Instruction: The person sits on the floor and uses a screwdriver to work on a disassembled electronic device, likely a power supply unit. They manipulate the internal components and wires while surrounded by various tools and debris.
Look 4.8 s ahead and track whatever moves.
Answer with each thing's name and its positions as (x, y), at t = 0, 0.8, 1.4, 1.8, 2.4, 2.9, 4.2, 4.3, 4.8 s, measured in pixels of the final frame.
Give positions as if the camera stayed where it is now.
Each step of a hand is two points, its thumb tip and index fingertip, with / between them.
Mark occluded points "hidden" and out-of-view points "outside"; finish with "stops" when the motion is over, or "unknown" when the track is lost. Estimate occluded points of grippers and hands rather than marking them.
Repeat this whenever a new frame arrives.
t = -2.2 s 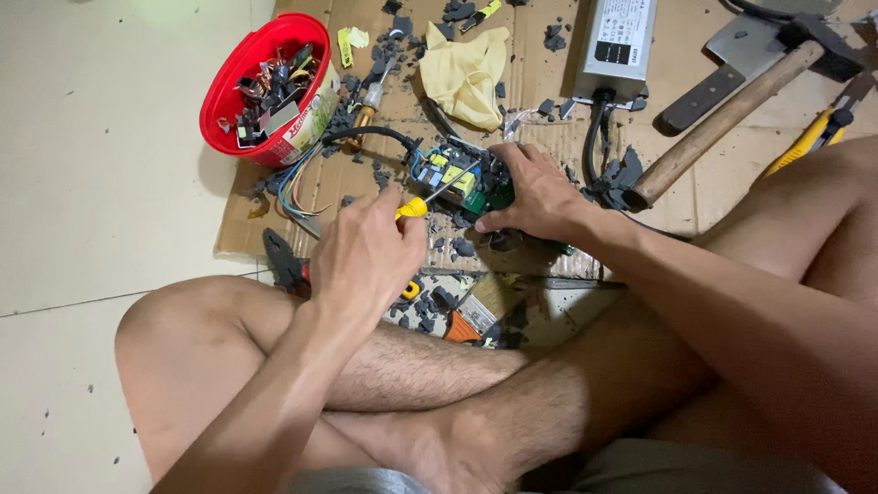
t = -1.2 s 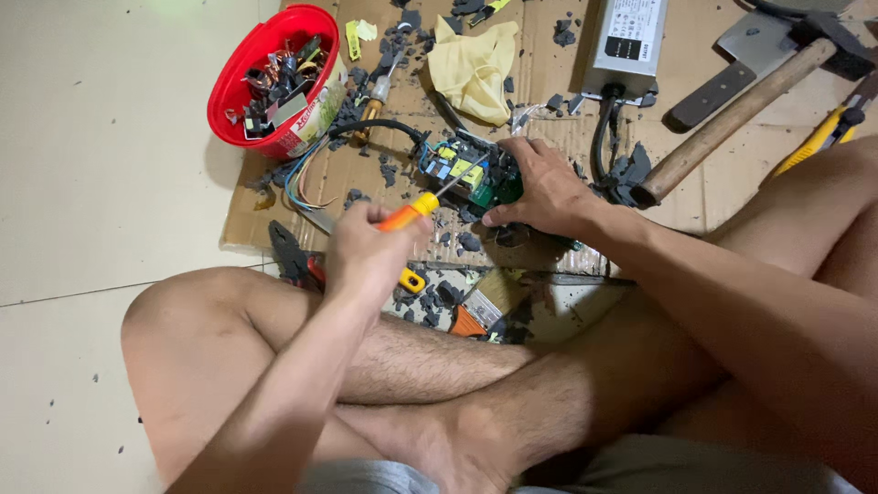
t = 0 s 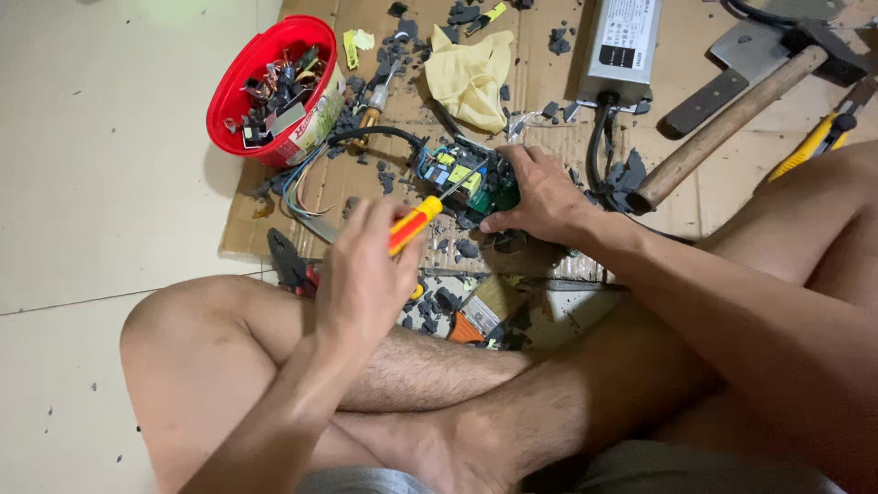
yellow and red screwdriver: (427, 211) (416, 215) (426, 214) (424, 218) (427, 221) (424, 220) (396, 226) stops
green circuit board with cables: (483, 185) (484, 185) (484, 186) (485, 185) (484, 185) (484, 185) (508, 195) stops
left hand: (412, 239)/(405, 215) (380, 216)/(403, 244) (418, 207)/(381, 223) (395, 222)/(416, 238) (403, 223)/(435, 251) (401, 216)/(431, 241) (487, 172)/(479, 172) stops

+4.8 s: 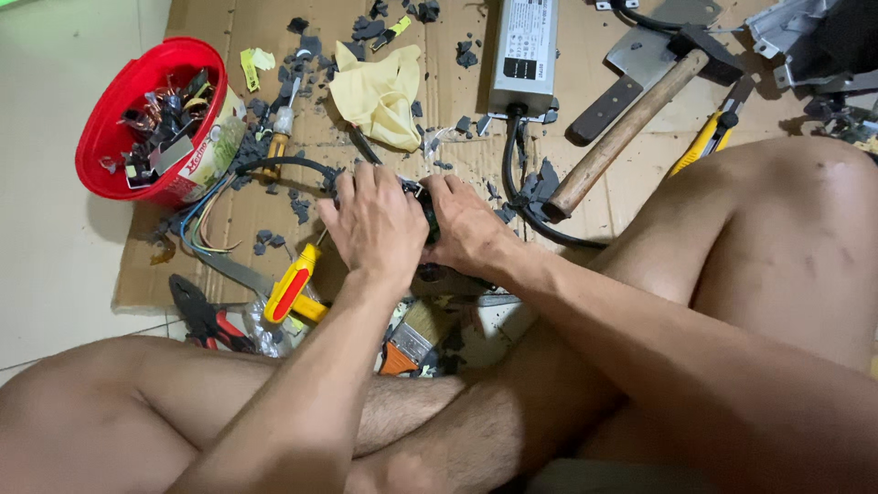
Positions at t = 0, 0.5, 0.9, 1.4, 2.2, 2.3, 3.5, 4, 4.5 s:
yellow and red screwdriver: (303, 266) (303, 266) (303, 266) (303, 266) (297, 269) (301, 267) (281, 296) (302, 291) (297, 302)
green circuit board with cables: (429, 217) (431, 218) (430, 217) (416, 222) (414, 219) (417, 219) (434, 241) (434, 234) (435, 242)
left hand: (404, 196)/(394, 190) (406, 192)/(397, 190) (405, 194)/(395, 193) (367, 193)/(366, 197) (312, 287)/(298, 269) (313, 289)/(298, 265) (293, 311)/(296, 283) (312, 300)/(315, 273) (307, 312)/(319, 279)
right hand: (413, 252)/(421, 186) (410, 254)/(422, 186) (410, 256)/(422, 188) (411, 261)/(422, 182) (420, 260)/(439, 187) (420, 259)/(439, 186) (423, 209)/(415, 198) (436, 269)/(423, 195) (452, 273)/(420, 206)

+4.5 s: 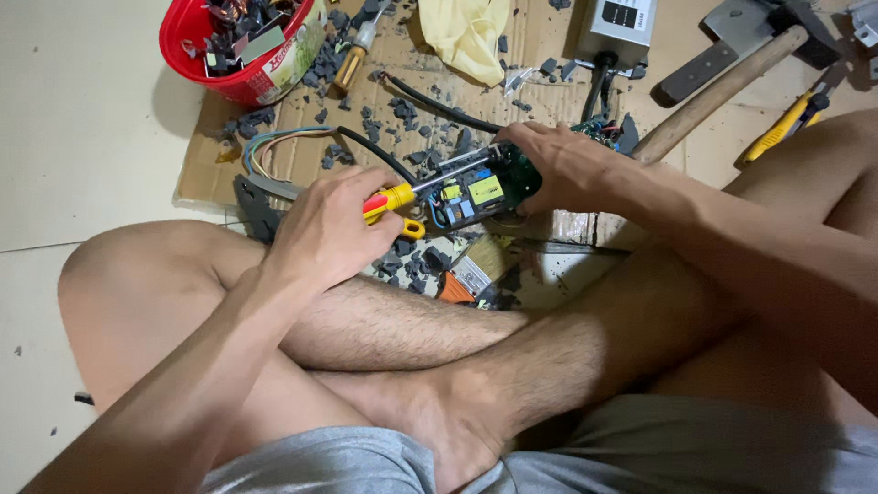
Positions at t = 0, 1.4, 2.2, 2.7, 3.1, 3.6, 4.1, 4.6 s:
yellow and red screwdriver: (395, 198) (392, 188) (389, 193) (390, 193) (391, 191) (390, 204) (379, 192) (374, 196)
left hand: (391, 217)/(402, 189) (396, 206)/(391, 185) (402, 201)/(389, 187) (402, 202)/(387, 192) (403, 195)/(388, 195) (408, 187)/(387, 203) (375, 213)/(380, 188) (380, 177)/(373, 193)
right hand: (522, 213)/(499, 140) (518, 220)/(494, 141) (517, 221)/(501, 141) (519, 222)/(502, 143) (515, 222)/(500, 142) (510, 219)/(491, 139) (493, 226)/(481, 148) (491, 227)/(482, 146)

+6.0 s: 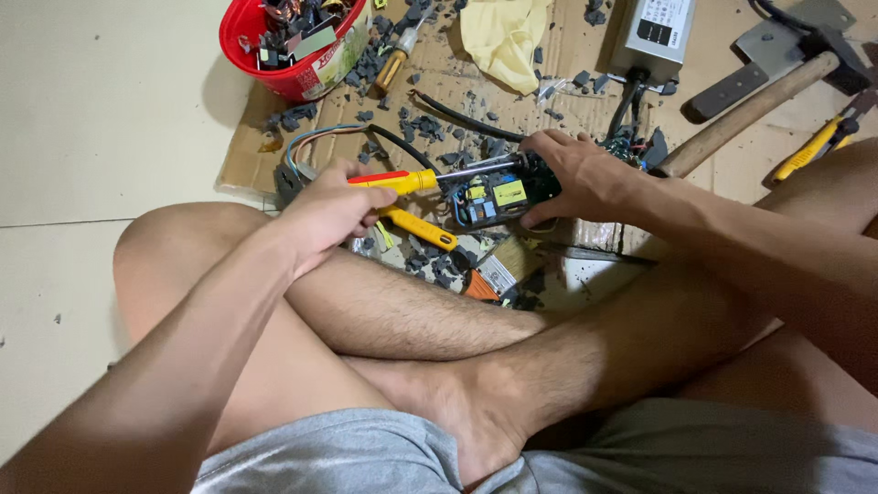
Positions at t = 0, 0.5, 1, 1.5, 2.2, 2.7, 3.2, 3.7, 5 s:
left hand: (394, 194)/(375, 180) (394, 195)/(385, 189) (379, 152)/(382, 186) (389, 138)/(394, 207) (396, 165)/(383, 192) (375, 153)/(382, 205) (377, 161)/(378, 178) (376, 182)/(369, 169) (382, 159)/(384, 205)
right hand: (522, 230)/(519, 150) (520, 228)/(520, 149) (520, 233)/(521, 151) (522, 228)/(522, 148) (424, 200)/(425, 173) (422, 193)/(425, 164) (425, 198)/(426, 168) (425, 190)/(428, 168) (439, 189)/(441, 164)

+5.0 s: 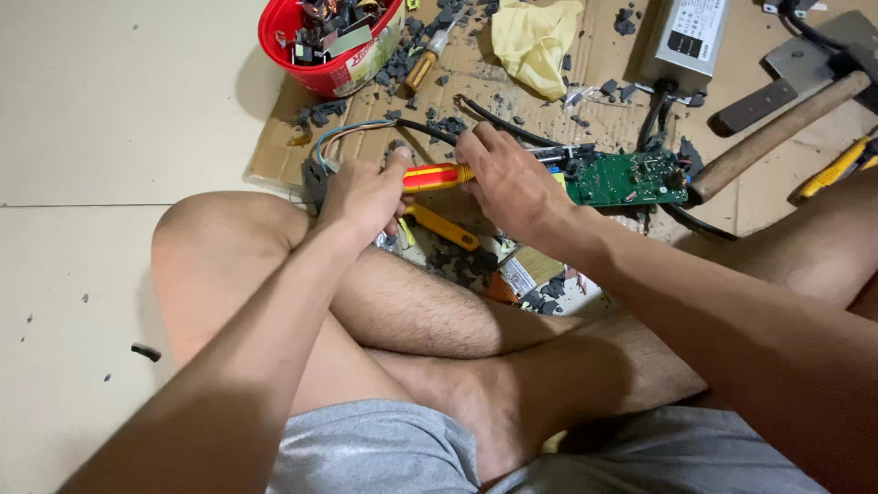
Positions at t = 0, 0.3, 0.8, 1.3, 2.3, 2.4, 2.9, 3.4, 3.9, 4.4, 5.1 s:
left hand: (412, 154)/(411, 200) (414, 176)/(405, 160) (412, 176)/(408, 175) (415, 178)/(408, 177) (411, 155)/(410, 168) (408, 144)/(410, 178) (417, 155)/(416, 176) (424, 172)/(409, 160) (422, 157)/(422, 178) (418, 157)/(420, 171) (415, 154)/(420, 167)

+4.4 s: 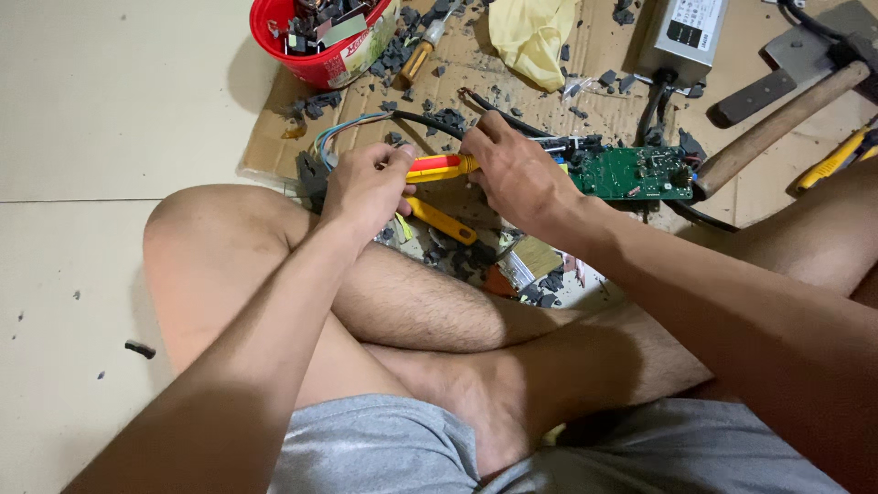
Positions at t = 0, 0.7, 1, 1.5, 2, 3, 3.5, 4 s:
yellow and red screwdriver: (447, 166) (448, 165) (447, 165) (448, 151) (453, 147) stops
left hand: (415, 151)/(417, 164) (413, 147)/(418, 161) (414, 147)/(418, 160) (427, 160)/(418, 147) (426, 137)/(423, 147) (431, 134)/(417, 145) (424, 126)/(419, 166) (402, 123)/(423, 179)
right hand: (472, 174)/(472, 154) (469, 171)/(472, 152) (471, 172)/(472, 152) (474, 163)/(477, 140) (478, 161)/(479, 144) (475, 175)/(483, 151) (482, 168)/(481, 148) (483, 161)/(486, 142)

